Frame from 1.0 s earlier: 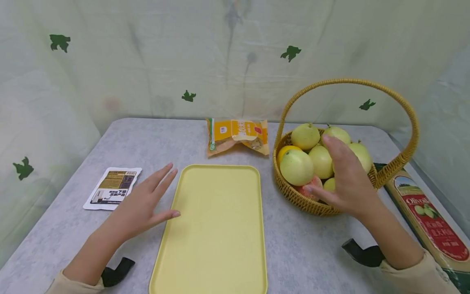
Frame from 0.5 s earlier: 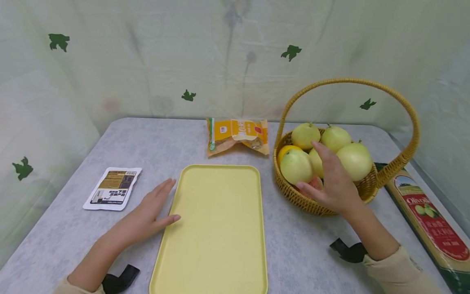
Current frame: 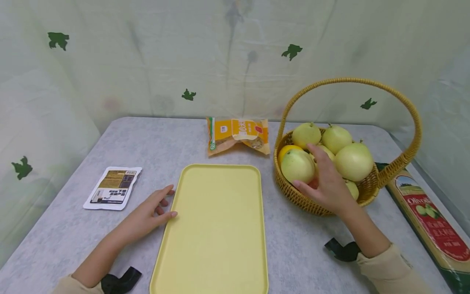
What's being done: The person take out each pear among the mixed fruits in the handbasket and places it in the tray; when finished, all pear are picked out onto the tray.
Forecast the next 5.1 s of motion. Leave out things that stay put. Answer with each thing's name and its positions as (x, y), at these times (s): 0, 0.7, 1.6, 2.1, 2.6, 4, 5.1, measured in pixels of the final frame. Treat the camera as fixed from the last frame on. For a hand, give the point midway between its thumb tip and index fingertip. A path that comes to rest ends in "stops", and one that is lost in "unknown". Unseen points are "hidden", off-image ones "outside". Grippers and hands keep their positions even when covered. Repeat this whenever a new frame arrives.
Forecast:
pale green pear: (297, 167) (298, 167) (296, 163) (241, 159) (219, 169) (213, 170) (213, 170)
right hand: (294, 164) (292, 163) (293, 161) (239, 157) (212, 164) (269, 161) (347, 148)

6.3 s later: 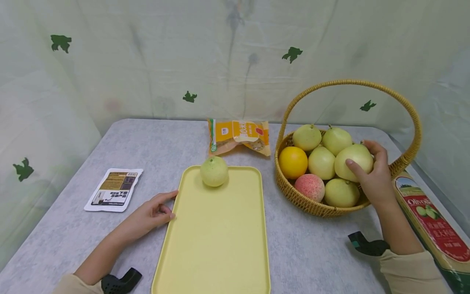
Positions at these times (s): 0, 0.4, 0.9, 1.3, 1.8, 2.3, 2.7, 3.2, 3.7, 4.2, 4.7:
pale green pear: (353, 163) (354, 163) (354, 160) (329, 167) (263, 176) (244, 175) (241, 172) stops
right hand: (350, 149) (349, 150) (350, 149) (323, 159) (255, 172) (235, 171) (233, 168) (240, 169) (293, 148) (305, 120) (301, 123)

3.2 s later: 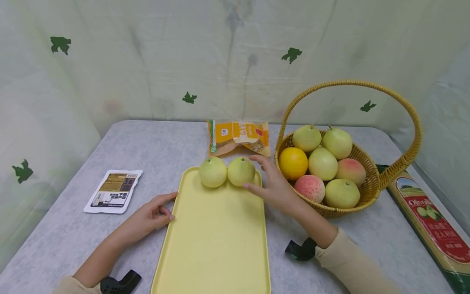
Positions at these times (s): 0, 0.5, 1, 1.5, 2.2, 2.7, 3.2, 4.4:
right hand: (240, 170) (293, 148) (304, 121) (301, 124) (297, 129) (296, 132) (295, 132) (294, 142)

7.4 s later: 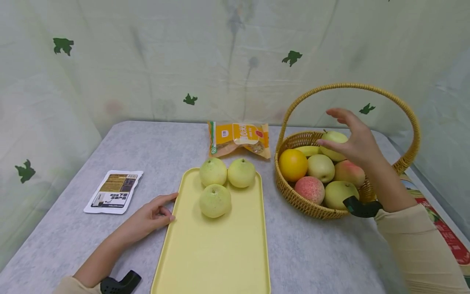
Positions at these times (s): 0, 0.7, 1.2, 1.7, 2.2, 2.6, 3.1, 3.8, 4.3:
pale green pear: (334, 146) (334, 146) (334, 146) (334, 146) (334, 146) (333, 139) (310, 150) (250, 200) (245, 200)
right hand: (316, 127) (321, 128) (323, 132) (323, 137) (323, 138) (324, 130) (304, 144) (242, 196) (242, 194)

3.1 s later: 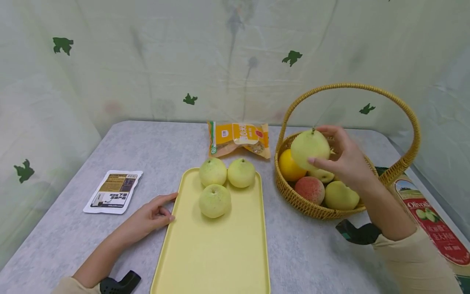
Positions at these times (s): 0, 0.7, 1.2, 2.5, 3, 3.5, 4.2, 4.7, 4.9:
pale green pear: (310, 150) (250, 200) (245, 200) stops
pale green pear: (342, 196) (342, 196) (342, 196) (342, 196) (342, 196) (342, 196) (340, 195) (342, 192) (342, 185)
right hand: (304, 145) (242, 196) (242, 194) (333, 182) (334, 183) (332, 187) (328, 190) (328, 187) (330, 182)

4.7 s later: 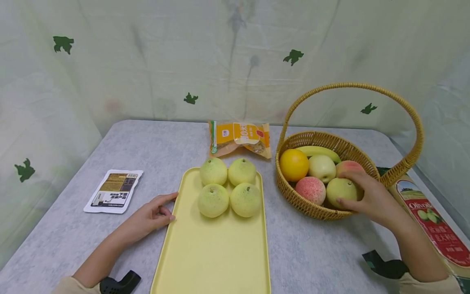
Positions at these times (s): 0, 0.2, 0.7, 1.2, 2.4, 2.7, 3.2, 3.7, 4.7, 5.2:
pale green pear: (343, 193) (344, 185) (304, 200) (238, 240) (212, 242) stops
right hand: (329, 188) (332, 182) (295, 197) (225, 237) (213, 229) (251, 200) (297, 166) (308, 157) stops

